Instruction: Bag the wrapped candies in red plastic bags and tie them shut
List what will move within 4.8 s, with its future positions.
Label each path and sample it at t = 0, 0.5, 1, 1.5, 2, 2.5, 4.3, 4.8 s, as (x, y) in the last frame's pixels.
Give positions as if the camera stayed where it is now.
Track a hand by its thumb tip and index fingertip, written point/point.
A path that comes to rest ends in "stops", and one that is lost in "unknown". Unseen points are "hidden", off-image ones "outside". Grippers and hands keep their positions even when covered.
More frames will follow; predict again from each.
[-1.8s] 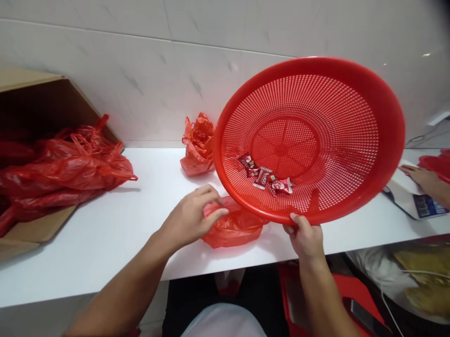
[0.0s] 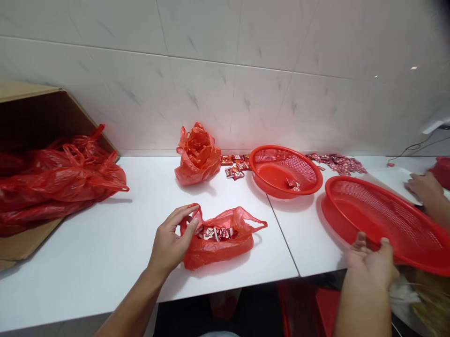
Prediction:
red plastic bag: (219, 240) (225, 239) (229, 253) (251, 281) (231, 289) (232, 265) hidden (52, 200)
left hand: (198, 218)/(199, 209) (200, 217)/(200, 204) (241, 240)/(249, 234) (229, 231)/(229, 230) (234, 229)/(242, 215) (207, 215)/(206, 215) unknown

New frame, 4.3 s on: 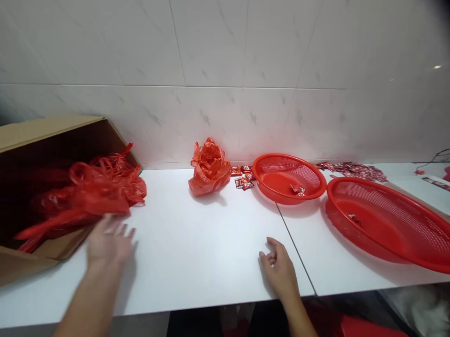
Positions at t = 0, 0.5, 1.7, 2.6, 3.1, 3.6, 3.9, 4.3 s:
red plastic bag: hidden hidden (189, 205) (187, 160) (203, 182) (217, 202) (234, 218) (237, 231)
bundle of red plastic bags: (210, 168) (214, 165) (215, 190) (216, 199) (219, 199) (204, 180) stops
right hand: (264, 249)/(268, 237) (260, 253)/(260, 243) (230, 214)/(229, 209) (235, 211)/(236, 205) (236, 210)/(237, 205) (252, 196)/(241, 190) (278, 224)/(277, 209) (266, 223)/(271, 212)

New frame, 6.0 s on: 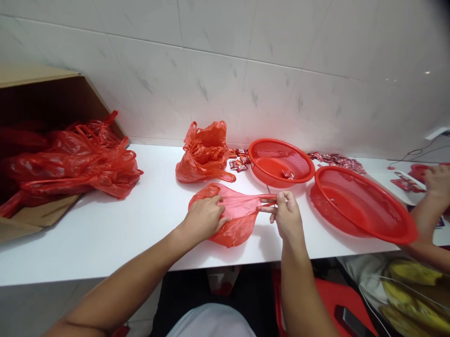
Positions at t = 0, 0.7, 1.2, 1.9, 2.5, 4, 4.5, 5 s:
small red plastic colander: (281, 162) (281, 162) (281, 162) (281, 162) (281, 162) (274, 169) (307, 127) (285, 159)
red plastic bag: (229, 213) (233, 214) (233, 218) (238, 228) (245, 225) (253, 230) (252, 221) (254, 224)
batch of wrapped candies: (288, 174) (288, 174) (288, 174) (288, 174) (288, 174) (249, 211) stops
left hand: (227, 217)/(220, 216) (218, 211)/(216, 215) (223, 232)/(229, 206) (222, 236)/(235, 225) (225, 220)/(230, 211) (234, 202)/(234, 199) (230, 199)/(225, 192) (238, 213)/(232, 203)
right hand: (279, 190)/(277, 198) (287, 197)/(288, 204) (279, 197)/(280, 205) (242, 228)/(236, 213) (298, 182)/(297, 190) (286, 210)/(281, 213) (296, 172)/(299, 175) (288, 180)/(285, 182)

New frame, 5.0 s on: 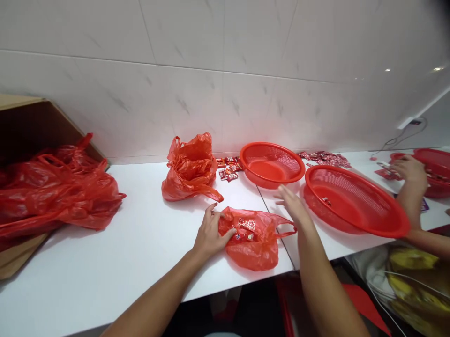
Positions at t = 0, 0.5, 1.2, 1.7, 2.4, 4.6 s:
red plastic bag: (251, 239) (247, 238) (231, 239) (227, 248) (222, 254) (16, 182)
bundle of red plastic bags: (190, 168) (190, 168) (190, 168) (190, 168) (190, 168) (184, 179)
left hand: (233, 229)/(226, 219) (217, 218)/(225, 212) (237, 213)/(240, 213) (220, 219)/(224, 219) (224, 217)/(232, 223) (195, 195)/(190, 192)
right hand: (280, 187)/(278, 188) (289, 217)/(288, 223) (218, 243)/(216, 215) (224, 213)/(228, 235) (231, 228)/(218, 231) unknown

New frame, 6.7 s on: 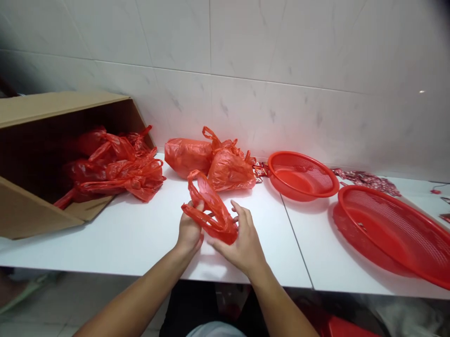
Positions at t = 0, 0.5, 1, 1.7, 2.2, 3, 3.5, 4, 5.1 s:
large red plastic colander: (394, 232) (394, 232) (394, 232) (394, 232) (394, 232) (394, 232) (416, 235) (329, 190) (316, 191)
red plastic bag: (211, 211) (243, 226) (269, 226) (252, 222) (246, 229) (265, 246) (272, 244) (272, 255) (276, 239)
batch of wrapped candies: hidden hidden hidden hidden hidden (371, 225) (362, 226) (295, 209) (276, 215)
left hand: (206, 202)/(205, 202) (202, 213)/(194, 209) (238, 216)/(244, 213) (235, 234)/(228, 224) (231, 235)/(225, 217) (251, 248)/(250, 217) (257, 244)/(259, 220) (258, 254)/(262, 227) (249, 210)/(248, 208)
right hand: (218, 235)/(230, 205) (267, 209)/(258, 205) (280, 230)/(269, 230) (296, 218)/(295, 195) (262, 237)/(256, 232) (302, 247)/(304, 244) (407, 264)/(405, 259) (345, 248)/(328, 238) (318, 241)/(315, 234)

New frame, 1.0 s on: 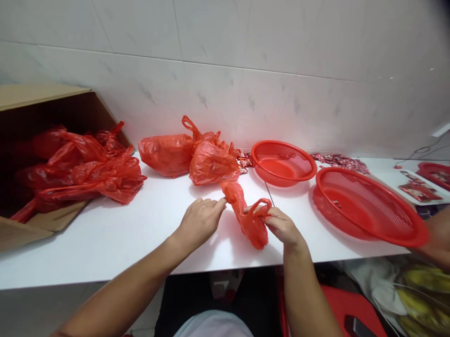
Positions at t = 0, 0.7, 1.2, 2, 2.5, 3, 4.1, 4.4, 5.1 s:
large red plastic colander: (369, 207) (369, 207) (369, 207) (369, 207) (375, 207) (298, 174) (290, 177) (342, 158) (374, 205)
red plastic bag: (249, 215) (235, 214) (230, 221) (250, 235) (256, 231) (256, 242) (258, 226) (257, 221) (258, 221)
batch of wrapped candies: hidden hidden hidden (339, 202) (334, 205) (272, 196) (258, 204) (249, 221) (249, 224)
left hand: (219, 209)/(225, 205) (219, 227)/(212, 218) (215, 229)/(209, 212) (236, 238)/(235, 209) (242, 234)/(243, 210) (242, 243)/(246, 217) (231, 202)/(230, 201) (229, 206)/(231, 204) (225, 210)/(220, 194)
right hand: (259, 217)/(249, 218) (271, 204)/(270, 182) (246, 226)/(240, 222) (281, 230)/(284, 227) (370, 232)/(368, 228) (317, 226)/(303, 219) (296, 223)/(295, 217) (313, 220)/(313, 218) (362, 221)/(349, 221)

